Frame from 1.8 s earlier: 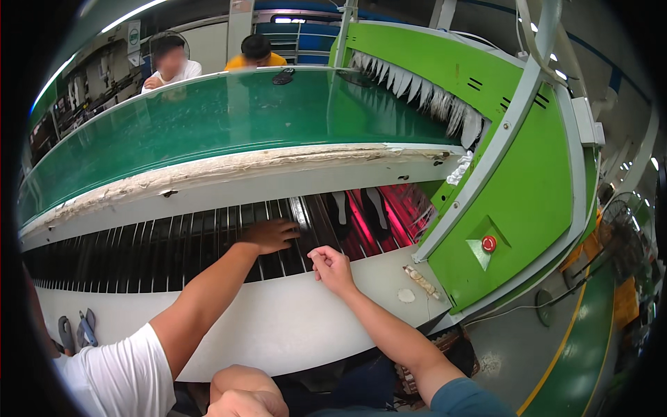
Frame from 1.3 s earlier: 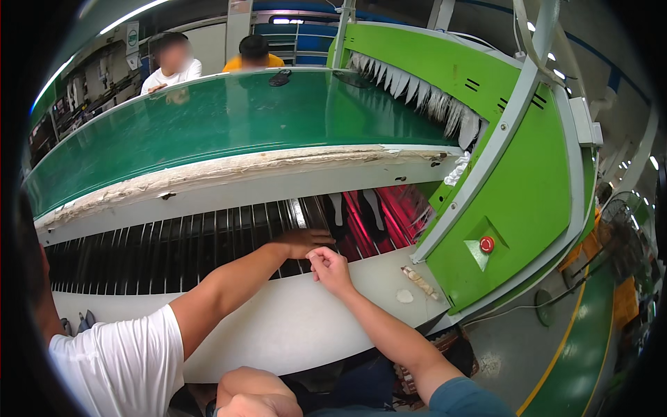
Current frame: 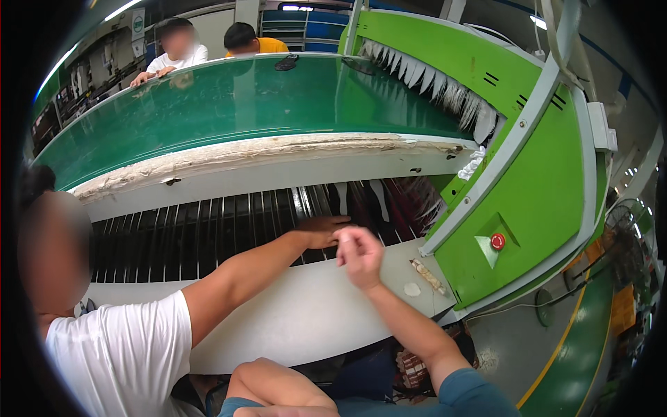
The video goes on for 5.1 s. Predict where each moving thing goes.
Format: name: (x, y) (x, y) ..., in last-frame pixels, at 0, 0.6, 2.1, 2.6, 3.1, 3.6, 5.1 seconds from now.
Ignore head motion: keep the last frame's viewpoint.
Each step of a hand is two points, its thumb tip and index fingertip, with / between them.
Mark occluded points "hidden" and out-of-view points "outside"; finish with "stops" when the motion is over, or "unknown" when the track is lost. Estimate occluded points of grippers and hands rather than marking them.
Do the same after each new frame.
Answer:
black shoe sole: hidden (437, 96) (300, 103) stops
left hand: (352, 240)/(360, 233) (333, 219)/(340, 213) outside outside outside outside outside
right hand: (346, 233)/(341, 234) (432, 109)/(445, 99) (369, 108)/(378, 105) (365, 101)/(379, 98) stops

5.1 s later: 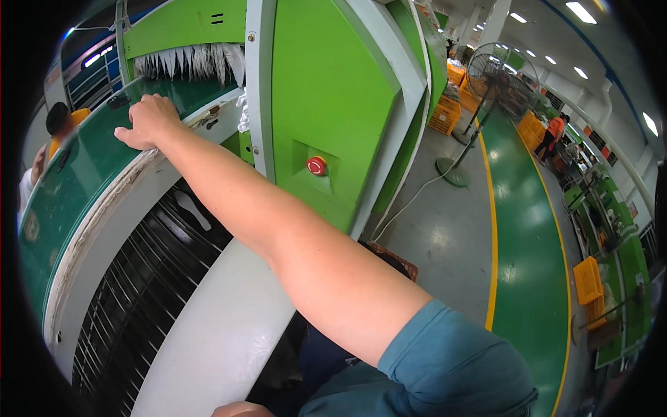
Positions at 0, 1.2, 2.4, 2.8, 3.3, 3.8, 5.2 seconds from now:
stool with brown woven seat pad: (386, 269) (386, 269) (386, 269) (386, 269) (386, 269) (372, 288) (377, 291)
left hand: outside outside outside outside (382, 338)/(381, 329) (350, 318)/(332, 301) (349, 323)/(339, 303)
right hand: (118, 135)/(135, 122) (117, 135)/(136, 121) (118, 129)/(130, 118) (232, 339)/(200, 315) (433, 235)/(435, 235) (400, 258)/(401, 262) (403, 255)/(404, 260)

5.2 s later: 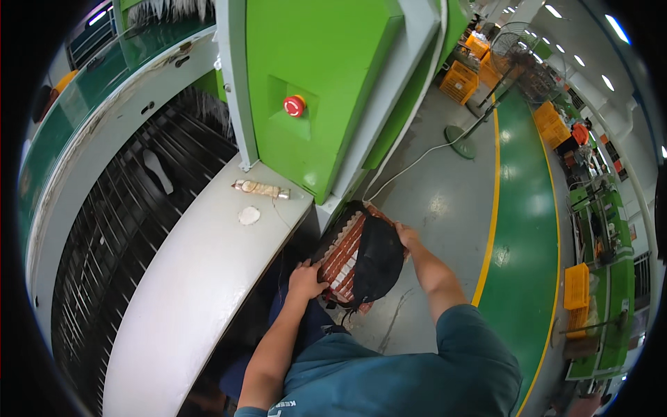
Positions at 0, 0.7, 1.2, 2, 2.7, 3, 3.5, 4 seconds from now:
black shoe upper on a last: (155, 173) (155, 173) (155, 173) (155, 173) (155, 173) (155, 173) (155, 173) (141, 188)
stool with brown woven seat pad: (357, 256) (348, 261) (366, 271) (346, 258) stops
left hand: (324, 287)/(316, 265) (257, 312)/(251, 309) (294, 344)/(293, 339) (281, 330)/(276, 322) (218, 245)/(217, 247) (215, 244)/(214, 246) (191, 243)/(189, 240) (166, 203)/(155, 188)
right hand: (391, 220)/(391, 225) (385, 213)/(383, 221) (393, 221)/(391, 231) (367, 207)/(366, 204) (195, 9)/outside (244, 9)/(259, 3) (97, 101)/(101, 87) (74, 84)/(89, 82)

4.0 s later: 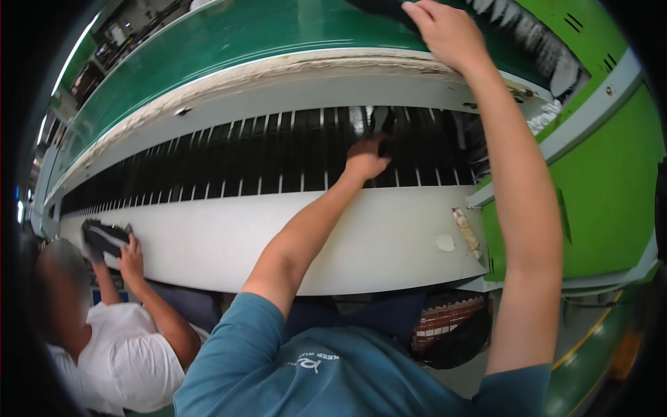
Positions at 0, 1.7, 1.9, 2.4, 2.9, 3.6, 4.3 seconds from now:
black shoe sole: (386, 7) (369, 255) (342, 270) (352, 282) (412, 279) (384, 276) (329, 275)
black shoe upper on a last: (382, 130) (342, 246) (342, 246) (342, 246) (359, 219) (315, 249) (296, 254)
left hand: (386, 157)/(387, 137) (319, 244)/(351, 216) (282, 207)/(356, 200) (318, 236)/(365, 245) (403, 233)/(393, 207) (326, 232)/(318, 204) (298, 242)/(311, 216)
right hand: (413, 2)/(421, 14) (383, 262)/(378, 256) (364, 268)/(352, 267) (370, 277)/(356, 249) (423, 271)/(413, 262) (394, 277)/(383, 266) (337, 275)/(337, 274)

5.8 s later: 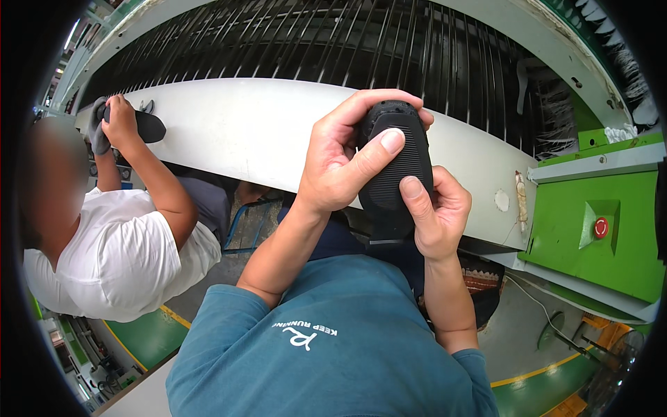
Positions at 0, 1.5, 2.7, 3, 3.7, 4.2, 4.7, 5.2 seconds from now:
black shoe sole: (395, 177) (399, 190) (429, 127) (428, 140) (368, 195) (357, 209) (386, 225) (436, 256)
black shoe upper on a last: (386, 141) (387, 160) (397, 134) (404, 146) (365, 171) (352, 189) (368, 197) (422, 219)
left hand: (400, 135)/(412, 99) (411, 156)/(422, 128) (380, 56)/(419, 85) (415, 107)/(417, 92) (343, 182)/(367, 141) (333, 199)/(348, 163) (381, 213)/(387, 174) (434, 258)/(445, 206)
right hand: (405, 182)/(399, 181) (410, 195)/(409, 201) (417, 81)/(422, 97) (414, 117)/(428, 128) (379, 188)/(393, 184) (362, 196)/(382, 192) (391, 206)/(413, 208) (425, 252)/(426, 183)

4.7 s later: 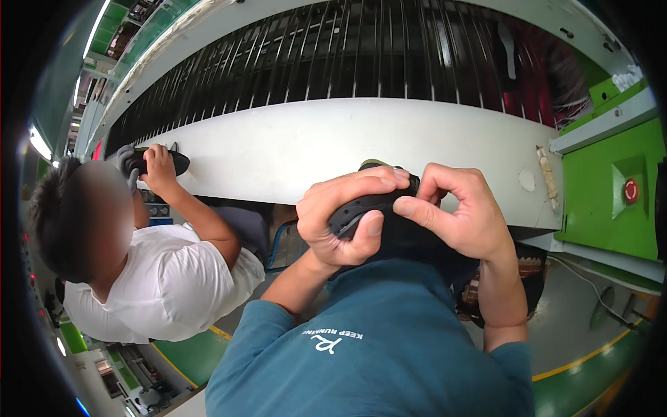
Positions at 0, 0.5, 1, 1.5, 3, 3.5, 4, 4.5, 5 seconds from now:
black shoe sole: (394, 227) (442, 252) (445, 212) (434, 207) (438, 169) (426, 185) (391, 142) (381, 132) (382, 131)
black shoe upper on a last: (370, 203) (422, 218) (425, 192) (413, 188) (380, 137) (370, 141) (364, 134) (358, 124) (361, 123)
left hand: (379, 217)/(386, 177) (441, 255)/(449, 199) (431, 218)/(444, 166) (419, 208)/(438, 162) (399, 115)/(344, 78) (396, 125)/(346, 70) (328, 93)/(341, 64) (299, 96)/(360, 62) (299, 93)/(362, 64)
right hand: (398, 208)/(423, 206) (427, 251)/(422, 180) (456, 193)/(420, 139) (431, 186)/(416, 145) (429, 156)/(447, 131) (413, 164)/(428, 170) (367, 151)/(397, 113) (363, 138)/(387, 98) (364, 139)/(390, 98)

